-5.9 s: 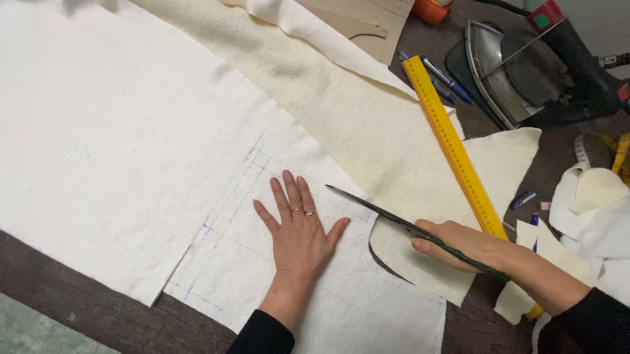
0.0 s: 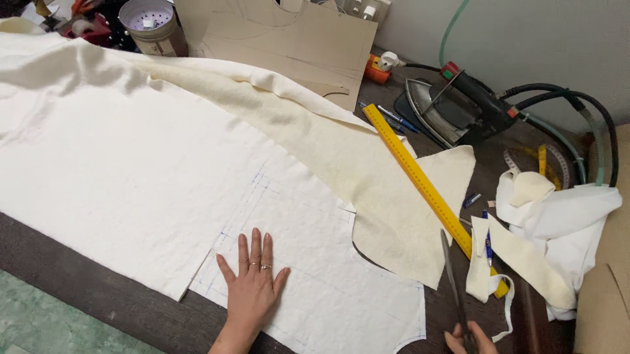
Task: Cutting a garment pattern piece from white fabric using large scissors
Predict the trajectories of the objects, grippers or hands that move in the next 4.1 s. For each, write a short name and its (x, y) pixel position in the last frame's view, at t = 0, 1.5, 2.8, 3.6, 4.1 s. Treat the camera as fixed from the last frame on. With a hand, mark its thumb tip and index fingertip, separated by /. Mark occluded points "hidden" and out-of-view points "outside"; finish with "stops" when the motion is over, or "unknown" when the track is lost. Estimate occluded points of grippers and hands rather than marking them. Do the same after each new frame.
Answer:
large scissors with green handles: (459, 300) (349, 244) stops
left hand: (289, 270)/(268, 235) (290, 269)/(268, 235) (276, 266)/(250, 233) (195, 291)/(203, 279) (198, 290)/(193, 288)
right hand: (444, 333)/(454, 336) (336, 256)/(344, 257) stops

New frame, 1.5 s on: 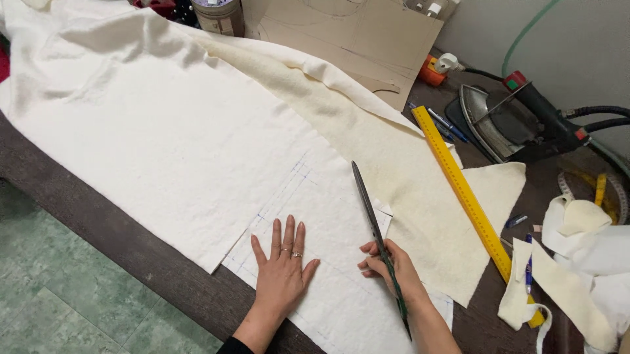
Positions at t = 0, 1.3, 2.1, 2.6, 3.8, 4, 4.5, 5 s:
left hand: (319, 260)/(302, 224) (305, 255)/(286, 218) (226, 267)/(234, 256) (229, 265)/(224, 263) (302, 251)/(283, 212) (311, 232)/(295, 195) (323, 206)/(308, 173) (324, 206)/(309, 172)

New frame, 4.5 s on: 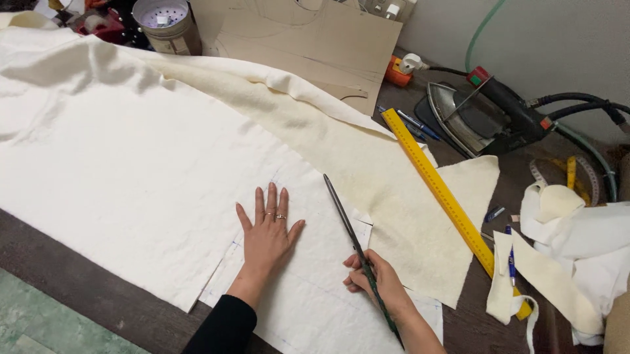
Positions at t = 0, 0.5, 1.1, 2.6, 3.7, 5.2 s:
large scissors with green handles: (361, 255) (361, 255) (363, 255) (363, 254) (448, 288) (415, 242)
left hand: (303, 222)/(284, 190) (304, 222)/(285, 189) (305, 222)/(286, 188) (304, 222)/(285, 189) (365, 268)/(364, 232) (356, 264)/(358, 237)
right hand: (349, 270)/(358, 271) (350, 271)/(356, 269) (351, 273)/(358, 269) (352, 271)/(358, 269) (449, 293)/(444, 311) (417, 253)/(427, 260)

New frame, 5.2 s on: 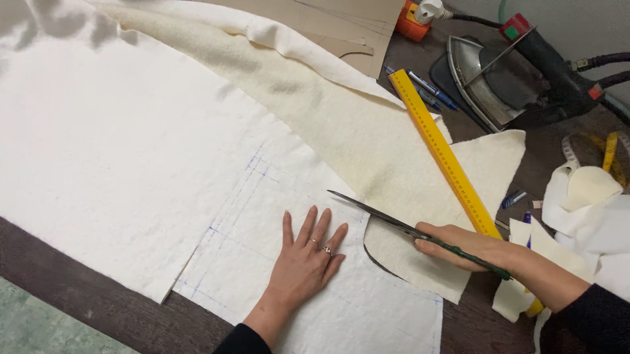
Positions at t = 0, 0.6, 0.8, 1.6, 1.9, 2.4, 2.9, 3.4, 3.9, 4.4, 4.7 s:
large scissors with green handles: (413, 232) (398, 225) (396, 223) (396, 222) (396, 222) (397, 222) (395, 222) (391, 218) stops
left hand: (344, 256)/(347, 225) (345, 256)/(335, 229) (344, 256)/(334, 230) (344, 256)/(333, 231) (344, 256)/(332, 231) (343, 256)/(331, 231) (310, 202)/(281, 169) (320, 206)/(278, 168) stops
right hand: (415, 245)/(426, 253) (401, 244)/(411, 241) (397, 242)/(414, 241) (398, 237)/(410, 239) (394, 235)/(411, 241) (392, 234)/(412, 241) (391, 229)/(410, 242) (387, 229)/(402, 235) (387, 227)/(396, 232) (385, 225)/(401, 237) (384, 224)/(401, 238)

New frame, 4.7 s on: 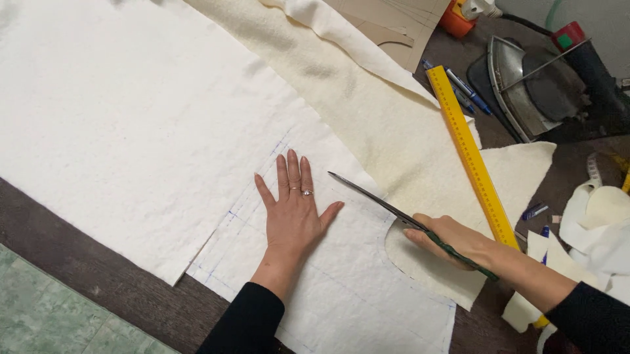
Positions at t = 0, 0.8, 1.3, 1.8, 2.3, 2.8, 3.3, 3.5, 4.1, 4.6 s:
large scissors with green handles: (411, 220) (403, 215) (403, 219) (404, 218) (403, 217) (471, 284) (476, 298) (480, 289) (513, 242) (557, 243)
long yellow ruler: (485, 191) (485, 191) (485, 191) (485, 191) (485, 191) (485, 191) (485, 191) (485, 191) (489, 200) (499, 195)
left hand: (345, 202)/(304, 159) (345, 202)/(302, 159) (345, 204)/(304, 159) (346, 205)/(305, 160) (344, 207)/(308, 161) (341, 205)/(309, 162) (361, 225)/(340, 180) (364, 232)/(351, 187) (367, 231)/(358, 187) (366, 230)/(360, 188)
right hand: (408, 228)/(423, 244) (394, 220)/(412, 236) (392, 224)/(409, 240) (398, 220)/(395, 221) (396, 224)/(393, 219) (480, 305)/(468, 283) (459, 305)/(468, 308) (462, 298)/(481, 291) (499, 261)/(509, 245) (533, 258)/(541, 249)

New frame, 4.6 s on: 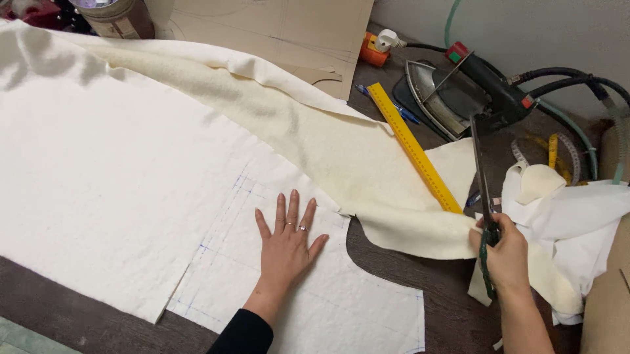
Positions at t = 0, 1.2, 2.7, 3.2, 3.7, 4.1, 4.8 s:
large scissors with green handles: (488, 216) (415, 261) (415, 258) (390, 233) (379, 226) (368, 225) (363, 223)
left hand: (327, 236)/(313, 199) (306, 221)/(289, 187) (322, 202)/(325, 198) (316, 192)/(313, 186) (291, 213)/(265, 186) stops
right hand: (473, 233)/(479, 224) (411, 271)/(420, 278) (414, 274)/(428, 273) (385, 245)/(398, 246) (380, 234)/(387, 238) (367, 233)/(376, 237) (365, 228)/(358, 228)

